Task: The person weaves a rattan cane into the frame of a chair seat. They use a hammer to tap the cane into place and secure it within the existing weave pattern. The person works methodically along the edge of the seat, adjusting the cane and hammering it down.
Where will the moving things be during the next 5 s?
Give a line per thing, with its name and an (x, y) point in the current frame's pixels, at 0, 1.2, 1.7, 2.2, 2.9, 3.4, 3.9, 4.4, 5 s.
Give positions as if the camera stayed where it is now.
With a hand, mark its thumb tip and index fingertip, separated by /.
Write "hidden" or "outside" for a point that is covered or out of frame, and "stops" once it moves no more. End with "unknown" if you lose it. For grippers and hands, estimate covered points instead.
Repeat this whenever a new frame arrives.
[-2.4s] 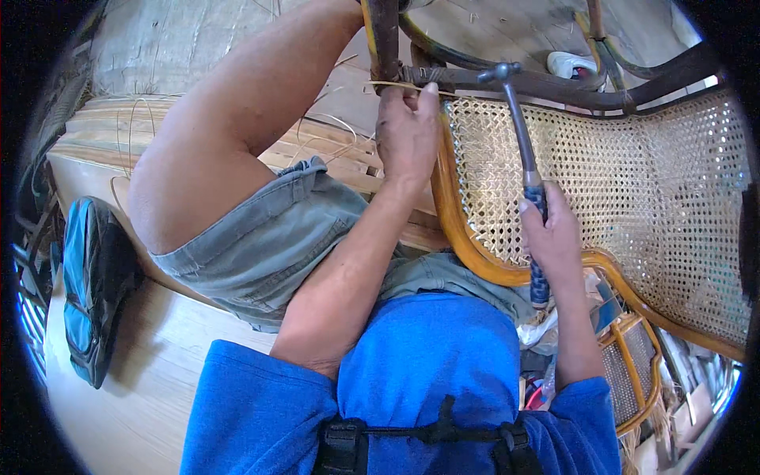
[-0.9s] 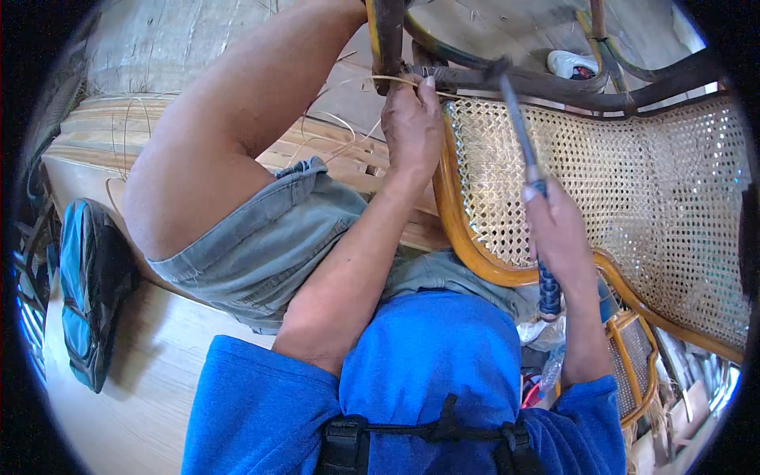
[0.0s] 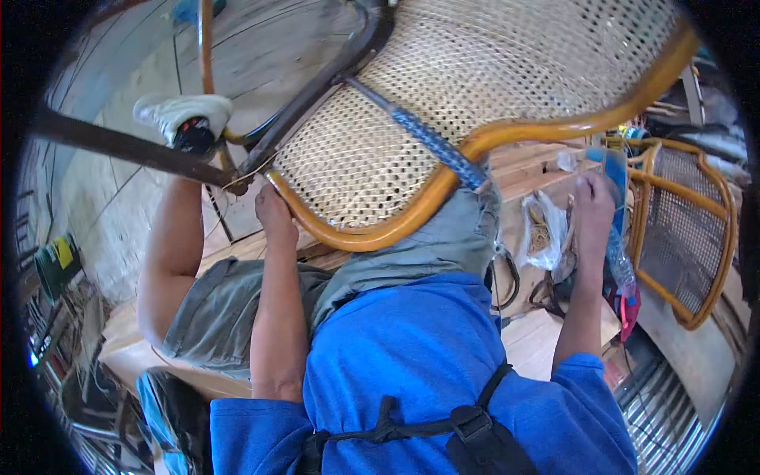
thin rattan cane strand: (252, 173) (243, 176) (243, 176) (243, 176) (243, 176) (243, 176) (247, 177) (235, 180) (241, 174)
left hand: (269, 182)/(277, 181) (310, 177)/(318, 171) (348, 178)/(354, 179) (339, 178)/(344, 176) (339, 178)/(336, 171) (317, 178)/(320, 177) (261, 166)/(267, 171) (253, 159)/(263, 162) (253, 160)/(265, 170)
right hand: (581, 180)/(579, 178) (525, 221)/(522, 223) (351, 165)/(351, 168) (353, 149)/(352, 145) (350, 159)/(349, 158) (323, 164)/(324, 167) (292, 139)/(293, 133) (301, 135)/(301, 130) (294, 140)/(290, 137)

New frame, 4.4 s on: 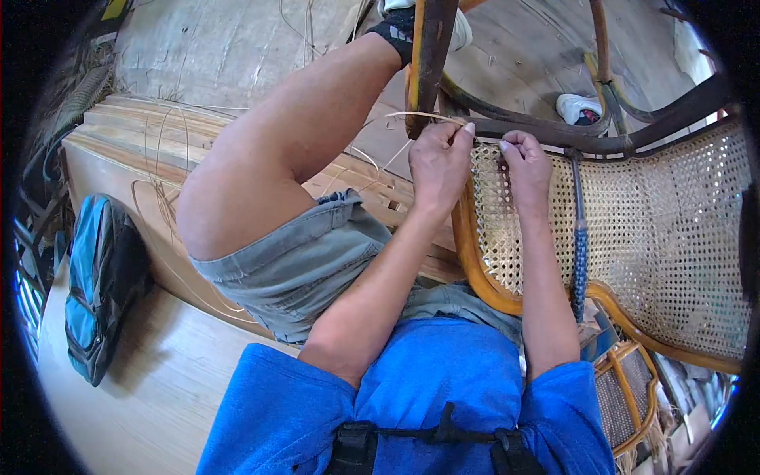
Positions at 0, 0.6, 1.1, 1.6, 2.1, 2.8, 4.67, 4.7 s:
left hand: (466, 127)/(463, 133) (461, 125)/(457, 142) (475, 140)/(471, 143) (469, 149)/(466, 148) (463, 140)/(462, 144) (440, 136)/(437, 138) (472, 169)/(482, 152) (477, 171)/(486, 150)
right hand: (501, 144)/(502, 139) (492, 141)/(489, 133) (490, 147)/(488, 135) (489, 156)/(484, 144) (487, 146)/(489, 148) (575, 230)/(582, 226) (575, 225)/(585, 215) (576, 220)/(586, 211)

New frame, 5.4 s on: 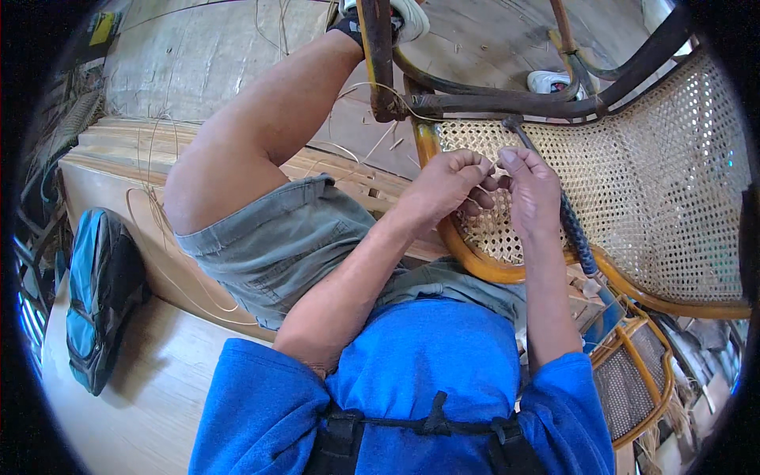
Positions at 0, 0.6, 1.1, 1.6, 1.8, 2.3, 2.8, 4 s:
thin rattan cane strand: (382, 85) (382, 85) (379, 83) (378, 84) (377, 92) (371, 137) (386, 156) (369, 140)
left hand: (489, 166)/(494, 173) (473, 164)/(474, 181) (414, 111)/(407, 118) (411, 109)/(407, 112) (411, 114)/(404, 116) (433, 137)/(426, 143) (446, 148)/(441, 148) (427, 139)/(421, 147)
right hand: (507, 153)/(501, 150) (492, 157)/(489, 155) (448, 114)/(445, 111) (445, 116)/(440, 110) (442, 115)/(438, 109) (446, 124)/(437, 118) (452, 123)/(440, 117) (453, 129)/(440, 121)

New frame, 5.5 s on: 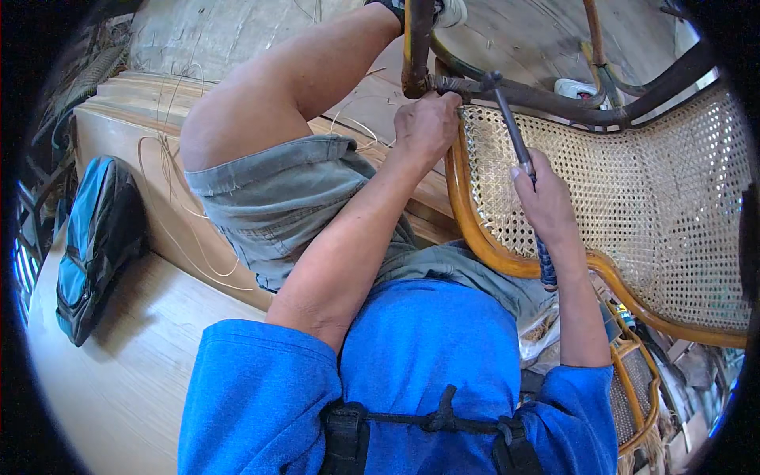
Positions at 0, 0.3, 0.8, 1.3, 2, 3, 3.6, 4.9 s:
hammer with blue wrapped handle: (528, 173) (522, 176) (522, 178) (520, 169) (527, 157) (521, 177) (516, 167) (527, 159)
thin rattan cane strand: (386, 142) (383, 142) (385, 143) (387, 141) (418, 110) (417, 128) (418, 124) (370, 117)
left hand: (453, 110)/(454, 103) (452, 111)/(452, 104) (453, 116)/(458, 107) (452, 124)/(454, 119) (453, 127)/(455, 124) (465, 131)/(464, 125) (465, 139)/(461, 130) (466, 139)/(460, 130)
right hand: (517, 168)/(524, 165) (510, 168)/(520, 174) (509, 166)/(521, 173) (507, 166)/(520, 172) (513, 155)/(525, 162) (505, 170)/(519, 172) (506, 171)/(518, 173) (509, 176)/(521, 180)

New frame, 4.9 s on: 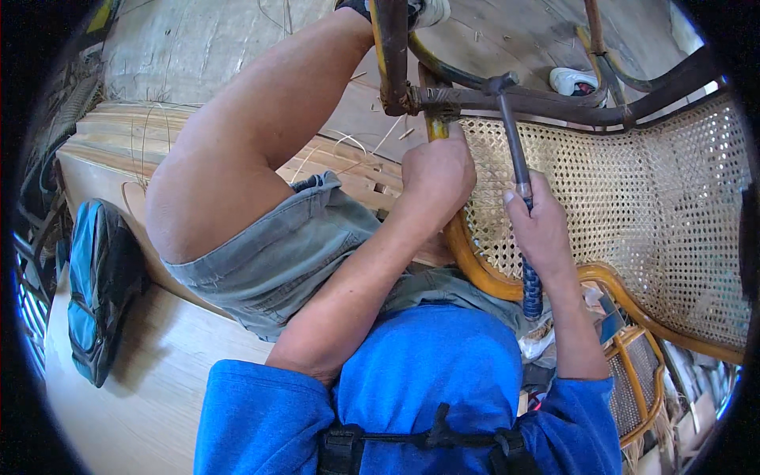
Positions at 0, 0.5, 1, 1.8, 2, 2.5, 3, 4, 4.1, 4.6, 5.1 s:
hammer with blue wrapped handle: (524, 190) (510, 203) (511, 197) (513, 193) (510, 202) (521, 197) (522, 196) (535, 210) (533, 205) (520, 198) (524, 199)
thin rattan cane strand: (350, 139) (353, 139) (354, 138) (354, 137) (353, 137) (354, 138) (355, 140) (375, 162) (375, 162) (440, 132) (440, 132)
left hand: (456, 154)/(450, 143) (457, 155)/(451, 145) (458, 158)/(451, 145) (457, 159)/(452, 145) (458, 159)/(453, 142) (458, 159)/(453, 146) (461, 160)/(452, 143) (463, 127)/(459, 124) (455, 127)/(447, 125) (469, 174)/(461, 163) (463, 173)/(458, 155)
right hand: (505, 195)/(517, 197) (499, 198)/(511, 199) (501, 197)/(513, 196) (500, 197)/(512, 198) (499, 199)/(511, 197) (507, 196)/(521, 198) (510, 193)/(521, 197) (521, 204)/(530, 210) (519, 199)/(530, 207) (510, 192)/(521, 199) (514, 192)/(524, 200)

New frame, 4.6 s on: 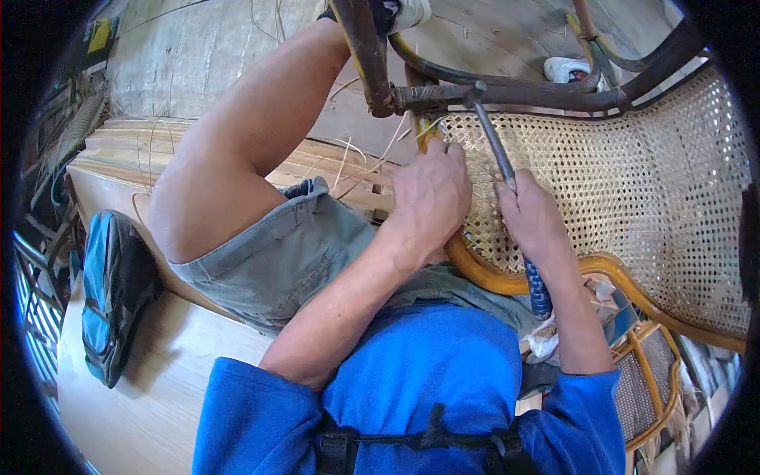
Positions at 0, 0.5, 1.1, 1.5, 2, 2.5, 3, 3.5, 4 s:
hammer with blue wrapped handle: (513, 190) (518, 191) (505, 183) (503, 186) (501, 189) (575, 205) (564, 193) (563, 200) (555, 198)
thin rattan cane strand: (425, 129) (425, 129) (392, 138) stops
left hand: (458, 169)/(450, 159) (451, 168)/(445, 151) (437, 151)/(432, 145) (446, 154)/(443, 148) (448, 168)/(440, 149) (466, 159)/(443, 158) (480, 124)/(461, 106) (511, 152)/(493, 114) (513, 161)/(489, 118)
right hand: (502, 184)/(515, 191) (506, 185)/(518, 193) (491, 183)/(509, 191) (489, 187)/(505, 191) (490, 187)/(507, 191) (553, 206)/(558, 213) (552, 188)/(556, 193) (546, 201)/(551, 206) (543, 190)/(552, 196)

